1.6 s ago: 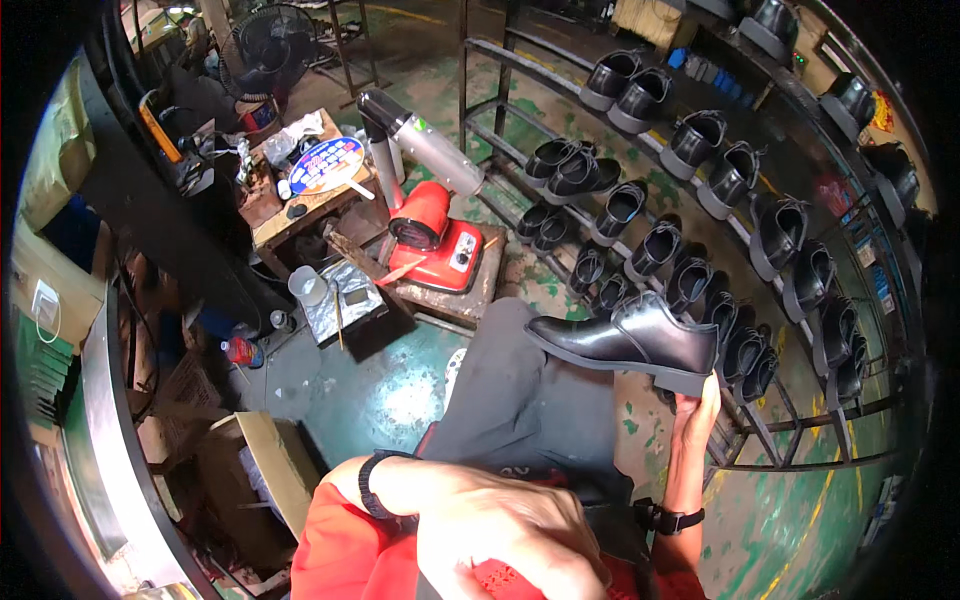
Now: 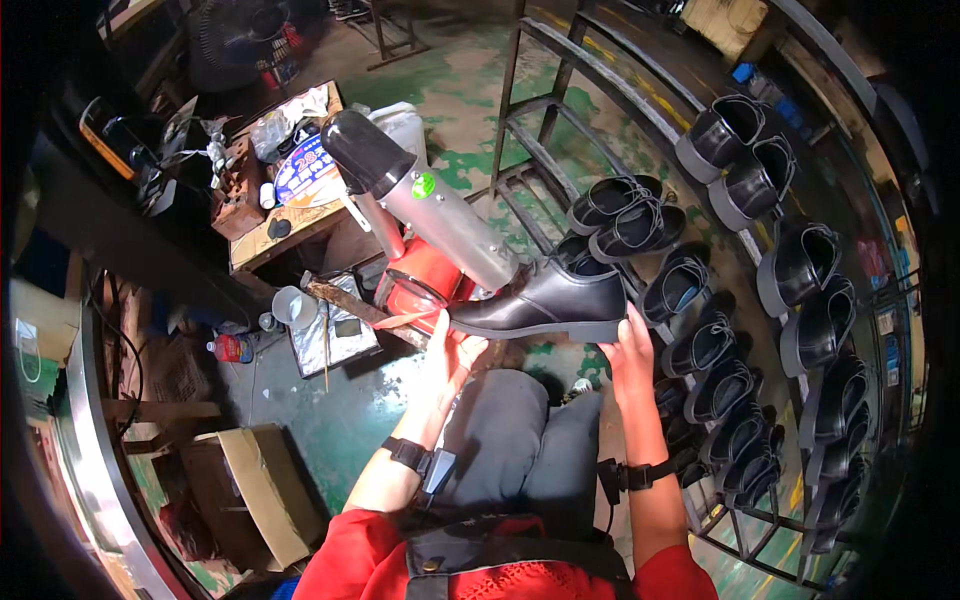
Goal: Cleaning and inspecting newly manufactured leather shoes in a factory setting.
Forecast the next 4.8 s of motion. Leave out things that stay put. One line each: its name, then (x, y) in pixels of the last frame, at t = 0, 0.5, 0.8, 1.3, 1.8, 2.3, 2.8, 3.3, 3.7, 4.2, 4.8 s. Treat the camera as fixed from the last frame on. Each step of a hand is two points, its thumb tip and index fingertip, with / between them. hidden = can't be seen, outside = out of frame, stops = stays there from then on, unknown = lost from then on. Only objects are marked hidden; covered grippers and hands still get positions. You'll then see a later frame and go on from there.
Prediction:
black leather shoe: (543, 303) (507, 319) (487, 337) (514, 332) (541, 308) (524, 313) (507, 351) (561, 430) (557, 440) (539, 462) (526, 481)
thin wooden brush with wrapped end: (327, 345) (327, 345) (327, 345) (327, 345) (327, 345) (327, 345) (327, 345) (327, 345) (355, 385) (425, 471) (486, 543)
left hand: (444, 311)/(468, 311) (424, 346)/(443, 339) (411, 363)/(430, 349) (428, 342)/(451, 329) (448, 325)/(462, 295) (429, 345)/(445, 308) (432, 376)/(449, 340) (390, 367)/(395, 365) (324, 350)/(322, 352) (426, 471)/(431, 466) (517, 531)/(525, 523)
right hand: (623, 321)/(623, 302) (569, 324)/(577, 298) (544, 344)/(555, 309) (589, 346)/(596, 306) (618, 315)/(624, 285) (601, 307)/(610, 269) (595, 356)/(604, 297) (632, 421)/(642, 365) (624, 449)/(647, 394) (585, 483)/(627, 425) (572, 517)/(621, 468)

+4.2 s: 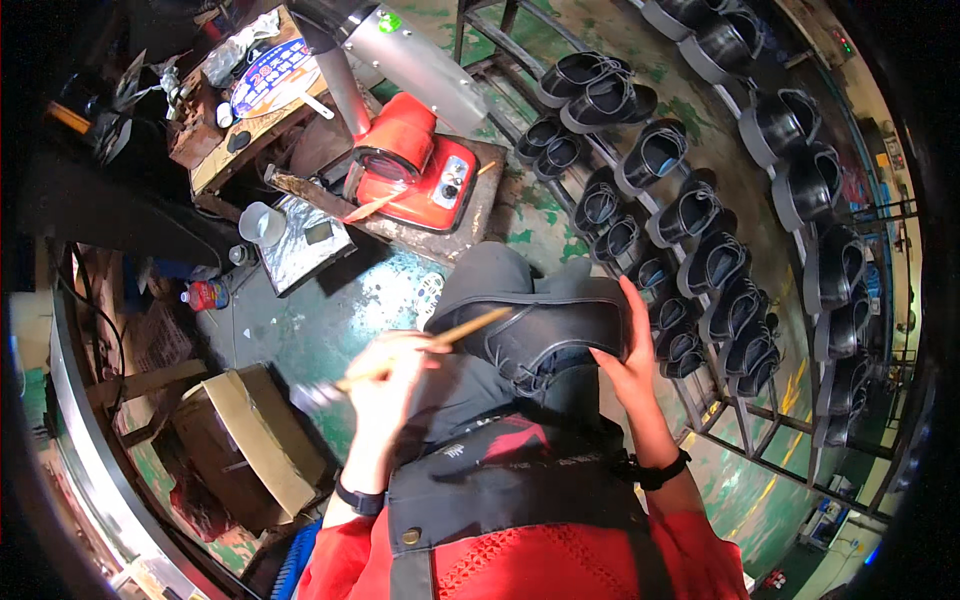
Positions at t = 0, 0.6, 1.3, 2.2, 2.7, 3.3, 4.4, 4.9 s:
black leather shoe: (537, 330) (527, 357) (535, 374) (526, 350) (532, 352) (543, 320) (556, 307) (572, 330)
thin wooden brush with wrapped end: (413, 352) (505, 437) (444, 343) (341, 401) (459, 424) (338, 383) (419, 406) (518, 348)
left hand: (413, 352)/(419, 348) (529, 407)/(535, 395) (467, 353)/(457, 315) (362, 346)/(403, 332) (495, 389)/(496, 384) (357, 347)/(377, 345) (441, 379)/(461, 384) (529, 332)/(551, 324)
right hand: (591, 348)/(625, 280) (582, 394)/(627, 328) (521, 400)/(612, 314) (599, 381)/(625, 325) (596, 385)/(624, 335) (596, 391)/(567, 384) (577, 405)/(522, 411) (580, 391)/(534, 403)

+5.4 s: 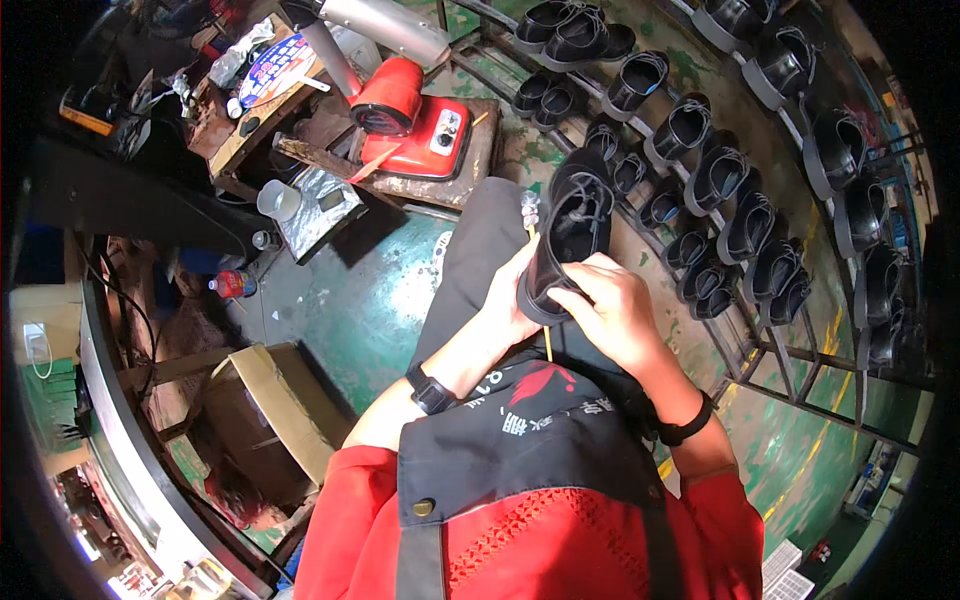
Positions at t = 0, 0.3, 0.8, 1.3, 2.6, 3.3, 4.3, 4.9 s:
black leather shoe: (570, 232) (587, 239) (626, 259) (910, 305) hidden hidden hidden hidden
black leather shoe: hidden hidden hidden hidden hidden (773, 209) (490, 92) (470, 125)
thin wooden brush with wrapped end: (535, 262) (550, 343) (576, 287) (706, 158) (710, 187) (560, 179) (426, 165) (412, 203)
left hand: (535, 238)/(567, 240) (538, 252)/(569, 255) (567, 247)/(602, 251) (722, 214)/(720, 175) (708, 234)/(706, 244) (583, 170)/(586, 161) (401, 129)/(404, 124) (401, 179)/(407, 179)
right hand: (560, 292)/(565, 272) (562, 289)/(555, 260) (618, 282)/(611, 265) (705, 287)/(763, 241) unknown

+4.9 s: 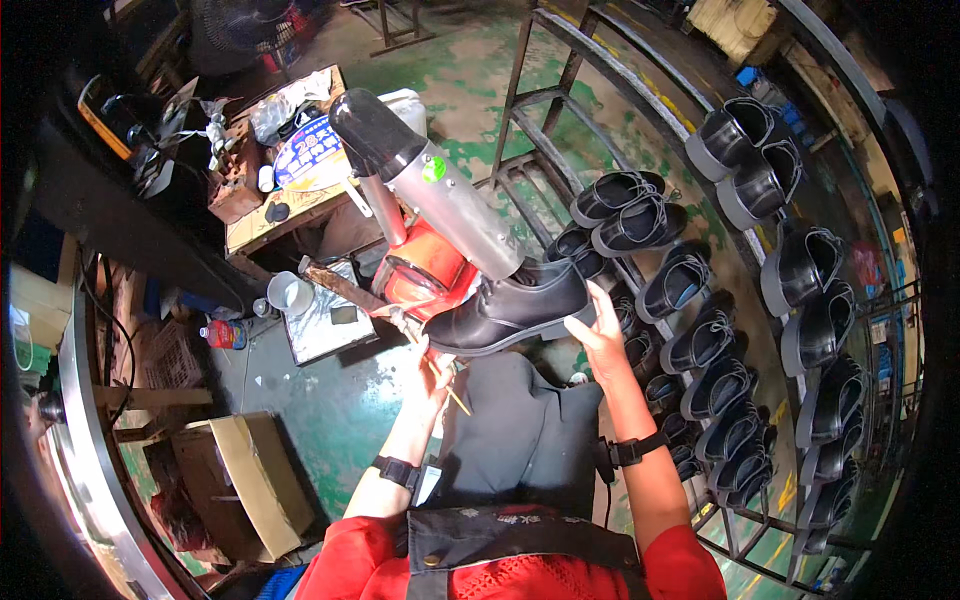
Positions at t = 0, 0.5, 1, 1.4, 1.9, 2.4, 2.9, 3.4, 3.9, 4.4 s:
black leather shoe: (510, 309) (496, 326) (524, 309) (532, 292) (514, 308) (526, 304) (563, 346) (561, 460) stops
thin wooden brush with wrapped end: (430, 364) (424, 386) (447, 357) (438, 325) (415, 349) (429, 345) (452, 347) (416, 391) (493, 505) (437, 443)
left hand: (426, 338)/(431, 337) (410, 354)/(417, 354) (447, 325)/(442, 311) (463, 319)/(449, 300) (438, 349)/(430, 340) (450, 343)/(439, 324) (478, 359)/(473, 332) (429, 392)/(435, 385) (516, 503)/(527, 496) (463, 433)/(469, 435)
right hand: (566, 322)/(583, 282) (554, 340)/(562, 281) (598, 321)/(612, 271) (596, 301)/(613, 255) (583, 311)/(594, 258) (596, 305)/(612, 253) (630, 368)/(660, 297) (622, 467)/(628, 434) (608, 497)/(622, 469) (608, 497)/(621, 468)

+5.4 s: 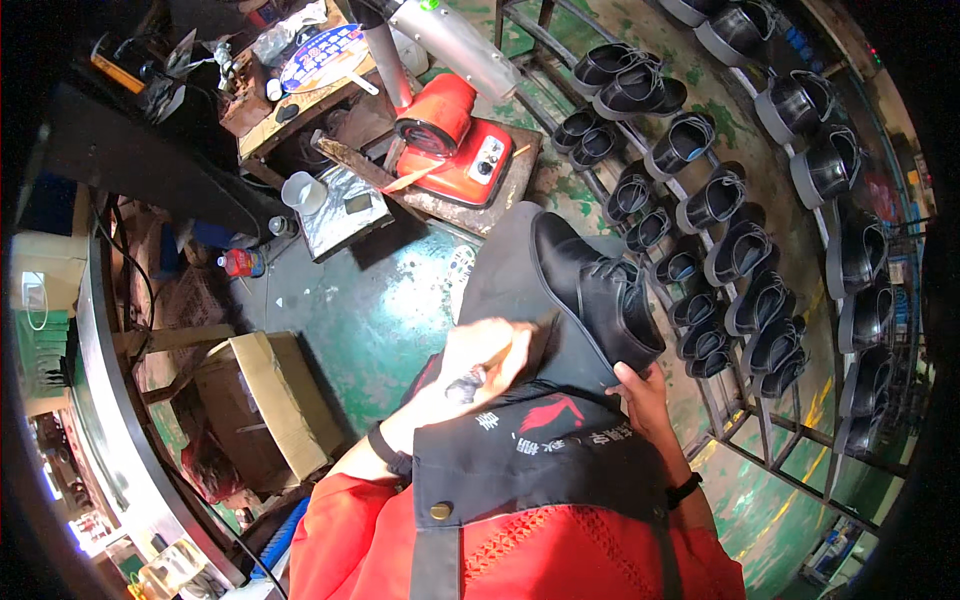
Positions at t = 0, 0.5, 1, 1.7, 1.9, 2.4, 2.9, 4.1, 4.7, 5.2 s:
black leather shoe: (597, 294) (778, 267) hidden hidden hidden hidden hidden hidden hidden hidden
black leather shoe: hidden hidden hidden hidden hidden (874, 334) (593, 210) (530, 163) (496, 190) (538, 170)
thin wooden brush with wrapped end: (498, 357) (531, 348) (574, 345) (628, 339) (648, 337) (573, 290) (488, 248) (448, 225) (423, 262) (459, 236)
left hand: (526, 334)/(518, 344) (525, 329)/(532, 344) (595, 320)/(602, 307) (666, 327)/(658, 342) (660, 326)/(654, 342) (594, 289)/(606, 288) (473, 202)/(493, 201) (437, 197)/(447, 190) (413, 237)/(427, 228) (453, 200)/(464, 193)
right hand: (619, 365)/(621, 349) (730, 380)/(728, 383) unknown

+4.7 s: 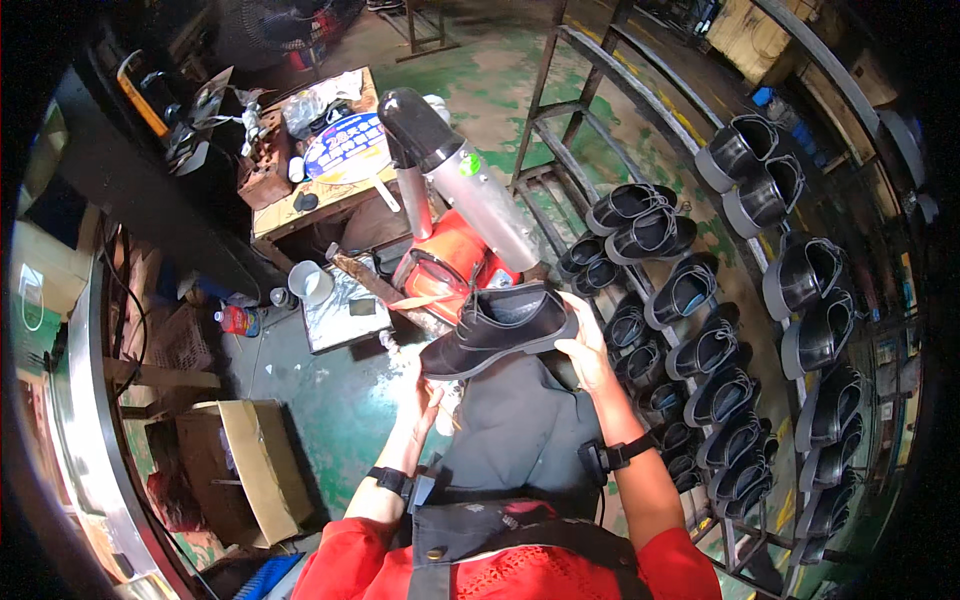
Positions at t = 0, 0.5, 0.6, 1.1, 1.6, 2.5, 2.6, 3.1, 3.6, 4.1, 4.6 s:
black leather shoe: (499, 330) (542, 320) (545, 319) (554, 298) (537, 307) (575, 434) (582, 448) (568, 458) (569, 465) (564, 440) (571, 428)
thin wooden brush with wrapped end: (420, 382) (459, 369) (459, 365) (465, 328) (440, 346) (449, 406) (414, 387) (559, 527) (472, 454) (430, 455) (479, 419)
left hand: (413, 358)/(428, 349) (458, 336)/(469, 326) (462, 334)/(468, 323) (494, 326)/(484, 296) (466, 348)/(458, 314) (454, 397)/(461, 384) (428, 376)/(443, 376) (580, 524)/(592, 519) (482, 450)/(494, 452) (441, 444)/(451, 445) (496, 414)/(499, 408)
right hand: (561, 346)/(563, 293) (608, 345)/(611, 290) (611, 343)/(617, 291) (611, 305)/(628, 270) (599, 315)/(615, 265) (625, 474)/(670, 406) (620, 486)/(671, 425) (596, 510)/(655, 458) (602, 508)/(655, 461) (602, 500)/(618, 469) (604, 490)/(574, 485)

